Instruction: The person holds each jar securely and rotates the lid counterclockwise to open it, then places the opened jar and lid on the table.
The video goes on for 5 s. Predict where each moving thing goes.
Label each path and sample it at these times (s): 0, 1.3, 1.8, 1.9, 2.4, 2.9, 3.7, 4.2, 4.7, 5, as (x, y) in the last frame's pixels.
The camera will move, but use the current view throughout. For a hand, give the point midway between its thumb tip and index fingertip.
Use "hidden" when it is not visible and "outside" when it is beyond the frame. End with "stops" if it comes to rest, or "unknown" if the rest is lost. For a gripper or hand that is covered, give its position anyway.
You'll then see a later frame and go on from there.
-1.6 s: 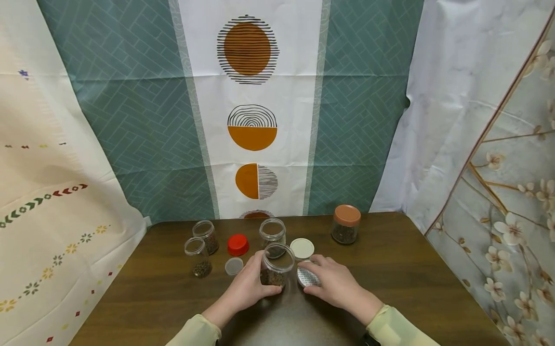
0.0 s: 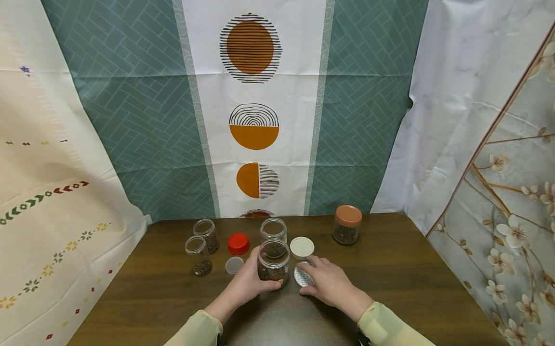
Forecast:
clear jar of dark spices (orange-lidded): (347, 231) (347, 231) (347, 231) (347, 231) (347, 231) (342, 233) (343, 234) (343, 239) (342, 245) (343, 249)
terracotta orange lid: (349, 214) (349, 214) (349, 214) (349, 214) (349, 214) (344, 214) (345, 215) (345, 222) (346, 227) (346, 231)
left hand: (272, 266) (273, 257) (278, 256) (279, 256) (281, 255) (284, 254) (290, 257) (289, 262) (288, 267) (287, 271)

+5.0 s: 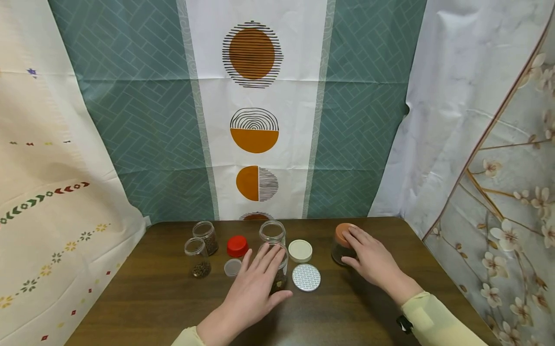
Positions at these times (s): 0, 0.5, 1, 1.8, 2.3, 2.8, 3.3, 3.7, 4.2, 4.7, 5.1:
clear jar of dark spices (orange-lidded): (341, 251) (340, 258) (341, 266) (340, 283) (332, 293) (318, 305) (304, 307) (291, 314) (283, 316) (286, 319) (278, 325)
terracotta orange lid: (344, 234) (345, 241) (347, 249) (344, 264) (336, 273) (320, 284) (305, 285) (292, 291) (281, 291) (284, 291) (277, 298)
left hand: (286, 272) (287, 279) (289, 285) (288, 291) (288, 291) (287, 294) (279, 299) (270, 302) (268, 299) (272, 300) (274, 302)
right hand: (342, 246) (342, 255) (343, 263) (341, 280) (333, 291) (318, 305) (304, 305) (290, 308) (280, 308) (293, 306) (289, 313)

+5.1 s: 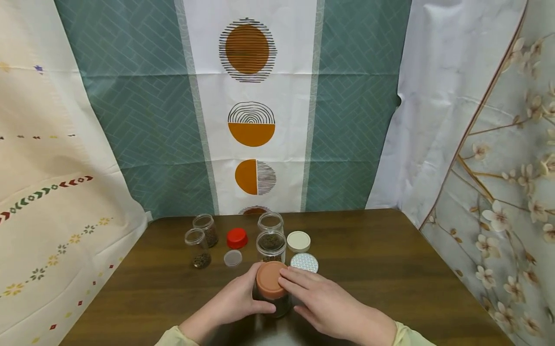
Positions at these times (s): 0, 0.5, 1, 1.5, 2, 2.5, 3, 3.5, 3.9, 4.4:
terracotta orange lid: (272, 279) (275, 280) (283, 279) (289, 279) (290, 280) (291, 281) (292, 281) (294, 284) stops
left hand: (271, 287) (275, 288) (279, 287) (281, 292) (283, 294) stops
right hand: (285, 296) (289, 297) (294, 297) (296, 287) (287, 278) (285, 276) (284, 278) (287, 284) (288, 287) (289, 291)

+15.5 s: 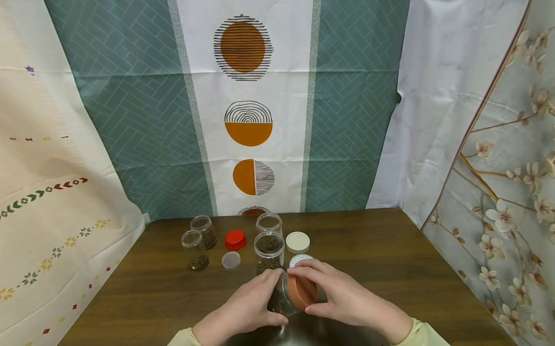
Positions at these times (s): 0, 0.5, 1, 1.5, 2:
terracotta orange lid: (301, 290) (310, 286) (322, 292) (317, 298) (314, 300)
left hand: (284, 298) (276, 296) stops
right hand: (294, 292) (303, 286) (313, 291) (309, 300) (308, 305)

